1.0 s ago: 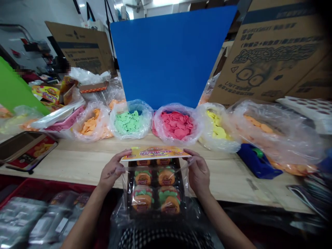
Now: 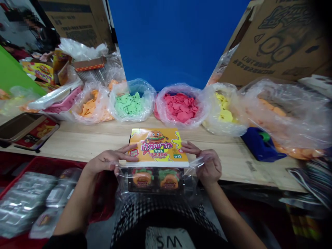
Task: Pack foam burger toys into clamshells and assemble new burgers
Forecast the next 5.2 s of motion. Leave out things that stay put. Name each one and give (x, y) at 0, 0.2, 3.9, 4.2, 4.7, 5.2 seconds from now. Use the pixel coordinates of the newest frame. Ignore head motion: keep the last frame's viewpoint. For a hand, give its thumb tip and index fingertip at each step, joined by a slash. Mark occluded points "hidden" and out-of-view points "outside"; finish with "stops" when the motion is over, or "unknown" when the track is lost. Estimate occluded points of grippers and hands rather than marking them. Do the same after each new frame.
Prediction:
yellow burger display box: (156, 160) (156, 160) (161, 159) (160, 158) (157, 147) (166, 157)
clear plastic wrapping bag: (157, 182) (158, 181) (162, 165) (162, 162) (161, 144) (169, 145)
left hand: (116, 168)/(118, 178) (122, 159)/(121, 170) unknown
right hand: (209, 156)/(202, 159) (210, 156)/(203, 159) (187, 140)/(182, 141) (185, 139)/(184, 140) (185, 123)/(184, 128) (195, 108)/(195, 115)

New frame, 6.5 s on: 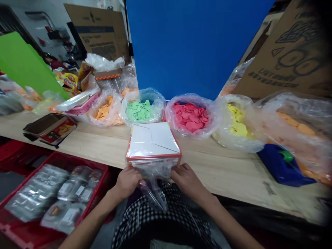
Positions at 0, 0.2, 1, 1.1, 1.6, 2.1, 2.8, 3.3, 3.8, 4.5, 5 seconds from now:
clear plastic wrapping bag: (154, 163) (154, 162) (154, 179) (154, 184) (154, 190) (153, 201) (151, 207) (152, 204) (151, 204) (151, 205) (152, 208)
left hand: (142, 179)/(140, 182) (146, 183)/(145, 183) (127, 170)/(128, 164) (123, 177)/(125, 173) (118, 221)/(112, 224) (112, 233)/(105, 244) (111, 225)/(106, 238) (112, 232)/(106, 244) (110, 230)/(107, 244) (115, 230)/(112, 243) (116, 231)/(111, 245)
right hand: (171, 174)/(171, 177) (170, 177)/(168, 174) (181, 162)/(180, 161) (184, 170)/(184, 170) (138, 226)/(139, 227) outside/(115, 246) outside outside outside outside outside

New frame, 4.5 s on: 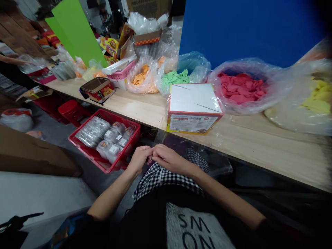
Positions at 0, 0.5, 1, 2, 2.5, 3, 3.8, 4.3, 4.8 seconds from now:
left hand: (154, 150)/(151, 156) (156, 148)/(152, 156) (155, 146)/(151, 156) (153, 146)/(147, 156) (150, 143)/(148, 159) (153, 146)/(151, 159) (154, 147)/(153, 160) (154, 144)/(152, 159) (158, 145)/(155, 160)
right hand: (153, 158)/(159, 162) (156, 159)/(160, 161) (152, 156)/(154, 159) (157, 158)/(161, 162) (151, 155)/(152, 159) (148, 159)/(153, 160) (154, 156)/(156, 160) (156, 155)/(156, 159) (157, 156)/(159, 159)

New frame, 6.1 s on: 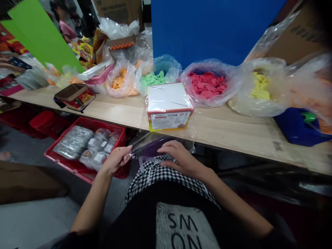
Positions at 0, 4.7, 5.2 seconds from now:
left hand: (132, 147)/(125, 159) (145, 148)/(137, 151) (134, 150)/(125, 137)
right hand: (163, 161)/(158, 153) (239, 215)/(241, 220) (209, 157)/(219, 146)

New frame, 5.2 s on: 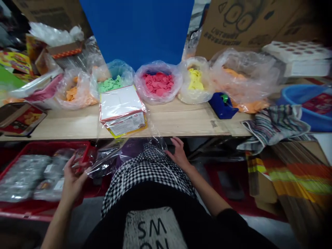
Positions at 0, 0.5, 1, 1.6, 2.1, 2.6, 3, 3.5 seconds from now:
yellow burger display box: (122, 111) (122, 111) (122, 111) (122, 111) (122, 110) (122, 110) (106, 97) (112, 104)
clear plastic wrapping bag: (124, 137) (125, 134) (117, 117) (113, 108) (121, 114) (123, 115) (107, 100) (112, 105)
left hand: (90, 168)/(77, 157) (84, 172)/(86, 170) (90, 150)/(90, 153) (73, 115)/(78, 120) unknown
right hand: (167, 151)/(170, 139) (173, 142)/(172, 140) (160, 112)/(160, 112) (148, 94)/(149, 98) (139, 111)/(139, 113) unknown

